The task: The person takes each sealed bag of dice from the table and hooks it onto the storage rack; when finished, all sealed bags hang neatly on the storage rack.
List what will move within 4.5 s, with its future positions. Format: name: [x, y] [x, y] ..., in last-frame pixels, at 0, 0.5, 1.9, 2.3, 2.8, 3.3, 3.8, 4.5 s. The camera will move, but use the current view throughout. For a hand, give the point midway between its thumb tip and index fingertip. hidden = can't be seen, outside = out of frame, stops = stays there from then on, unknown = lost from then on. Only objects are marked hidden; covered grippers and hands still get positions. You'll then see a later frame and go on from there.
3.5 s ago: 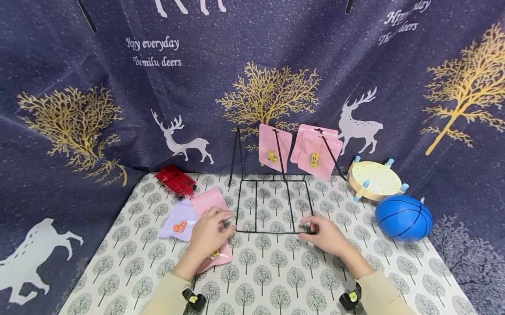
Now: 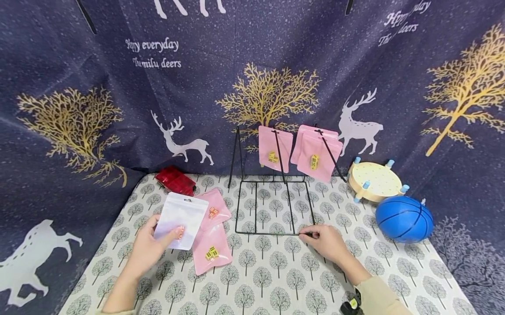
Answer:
purple bag of orange dice: [181, 220] [210, 232] [280, 211] [282, 207] [282, 203] [280, 192] [278, 176] [276, 159]
left hand: [175, 225] [204, 235] [274, 216] [277, 213] [278, 207] [276, 197] [274, 182] [274, 167]

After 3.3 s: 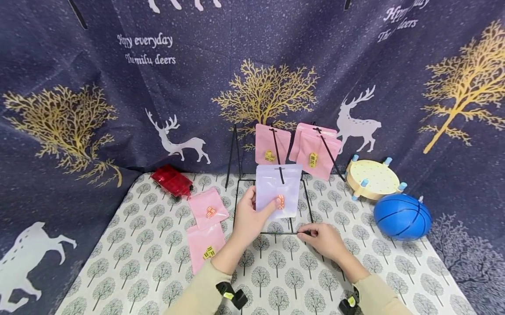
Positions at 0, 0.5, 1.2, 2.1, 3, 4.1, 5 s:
purple bag of orange dice: [278, 192] [276, 175] [274, 158] stops
left hand: [274, 196] [272, 181] [272, 166] [260, 172] [214, 191] [191, 211] [205, 206]

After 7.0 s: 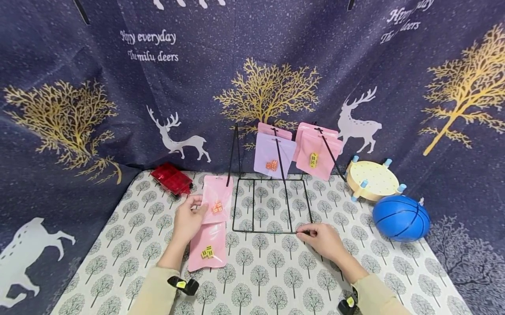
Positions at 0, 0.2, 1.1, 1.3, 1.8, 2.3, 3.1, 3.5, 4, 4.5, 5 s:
pink bag of orange dice: [217, 199] [218, 199] [223, 207] [224, 208] [225, 209] [225, 204] [230, 190] [232, 177] [234, 159] [235, 149] [236, 147]
left hand: [205, 203] [205, 203] [205, 211] [205, 212] [204, 213] [205, 209] [211, 196] [215, 182] [219, 165] [221, 156] [220, 153]

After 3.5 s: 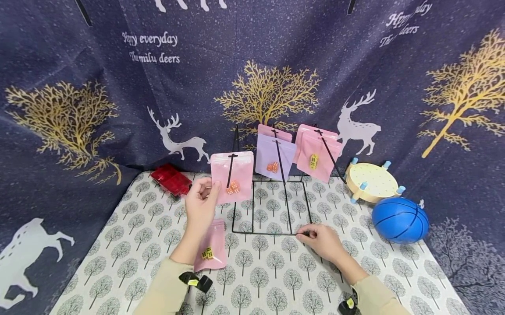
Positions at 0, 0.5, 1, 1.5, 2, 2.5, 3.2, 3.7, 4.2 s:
pink bag of orange dice: [232, 178] [234, 160] [236, 151] [236, 148] stops
left hand: [215, 183] [219, 166] [221, 157] [220, 155] [214, 157] [206, 171] [198, 213] [199, 234] [200, 239]

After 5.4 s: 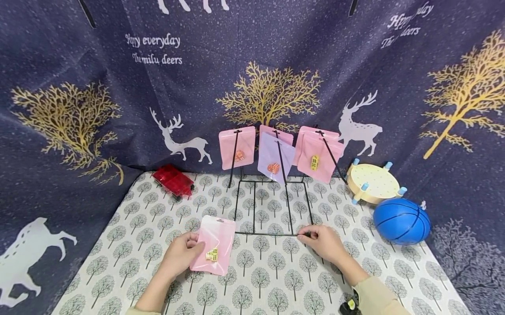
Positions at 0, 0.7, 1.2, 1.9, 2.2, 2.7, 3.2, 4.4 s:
pink bag of yellow dice: [214, 245] [217, 233] [224, 228] [230, 215] [230, 210] [229, 206] [229, 196] [236, 161]
left hand: [202, 244] [204, 235] [209, 229] [212, 220] [213, 215] [212, 210] [215, 201] [222, 164]

